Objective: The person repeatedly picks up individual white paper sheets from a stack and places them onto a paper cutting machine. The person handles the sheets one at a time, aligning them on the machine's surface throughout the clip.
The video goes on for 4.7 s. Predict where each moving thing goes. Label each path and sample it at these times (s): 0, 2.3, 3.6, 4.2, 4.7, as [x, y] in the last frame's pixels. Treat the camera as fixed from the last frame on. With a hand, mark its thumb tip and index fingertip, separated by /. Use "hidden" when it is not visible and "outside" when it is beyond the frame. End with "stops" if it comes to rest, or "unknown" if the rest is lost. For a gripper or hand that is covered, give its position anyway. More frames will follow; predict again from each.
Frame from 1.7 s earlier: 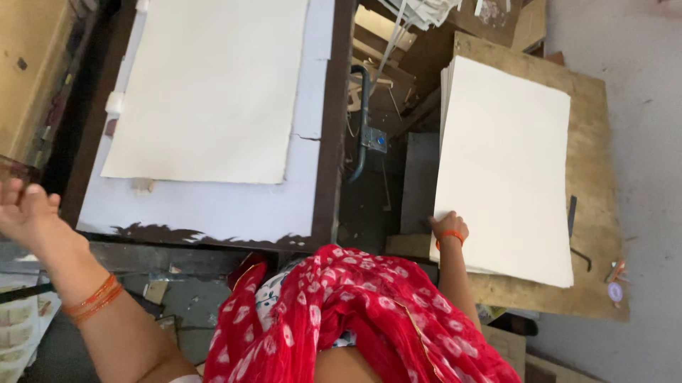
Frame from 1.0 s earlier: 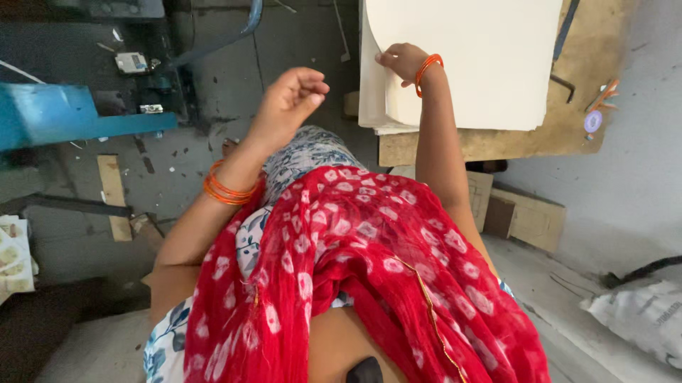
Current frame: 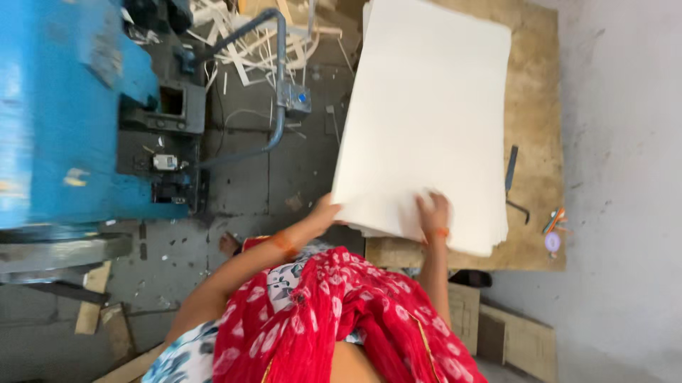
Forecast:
white paper sheet: [426, 122] hidden outside outside hidden
white paper sheet: hidden [447, 170] [405, 153] [282, 44] [125, 47]
left hand: [340, 206]/[345, 194] [150, 193]/[128, 171] [315, 211]/[318, 203] [165, 118]/[174, 87] [35, 163]/[18, 168]
right hand: [413, 191]/[427, 187] [392, 186]/[396, 182] [448, 254]/[444, 257] [407, 175]/[409, 152] [278, 142]/[273, 126]

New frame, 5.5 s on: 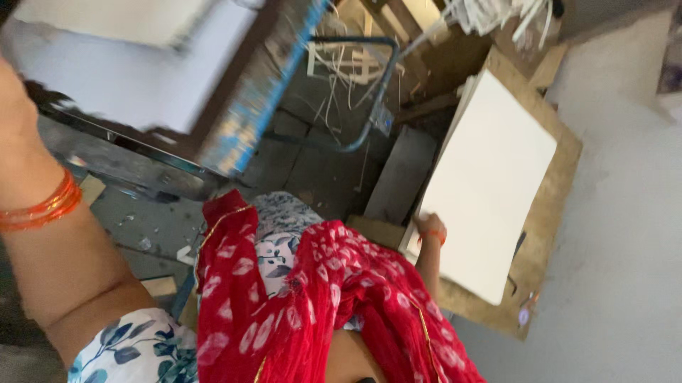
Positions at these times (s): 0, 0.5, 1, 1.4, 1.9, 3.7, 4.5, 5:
white paper sheet: [488, 186] [469, 214] [455, 204] [461, 187] [453, 174] hidden hidden hidden
white paper sheet: hidden hidden hidden hidden hidden [469, 228] [452, 217] [445, 209]
right hand: [405, 209]/[425, 213] [401, 205]/[406, 209] [387, 197]/[390, 202] [390, 203]/[400, 208] [428, 268]/[430, 264] [406, 227]/[421, 230] [380, 202]/[397, 207] [373, 194]/[383, 199]

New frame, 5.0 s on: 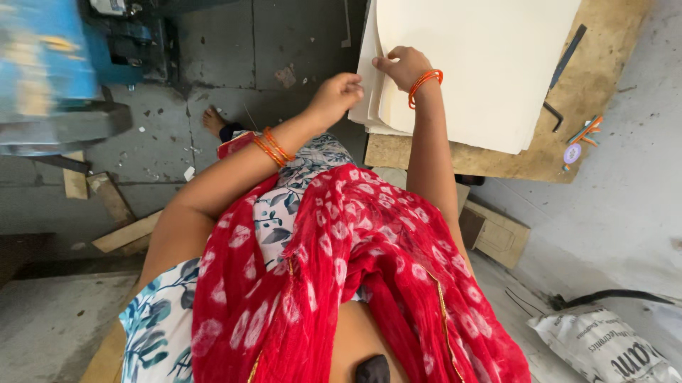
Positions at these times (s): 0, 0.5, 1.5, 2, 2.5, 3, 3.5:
white paper sheet: [474, 48] [502, 3] outside outside hidden hidden hidden
white paper sheet: hidden hidden [496, 17] [496, 17] [555, 11] [507, 42] outside
left hand: [362, 91]/[363, 77] [406, 94]/[405, 79] outside unknown
right hand: [374, 59]/[391, 59] [395, 54]/[404, 52] outside outside [424, 64]/[461, 69] [411, 51]/[418, 58] [477, 89]/[502, 86]

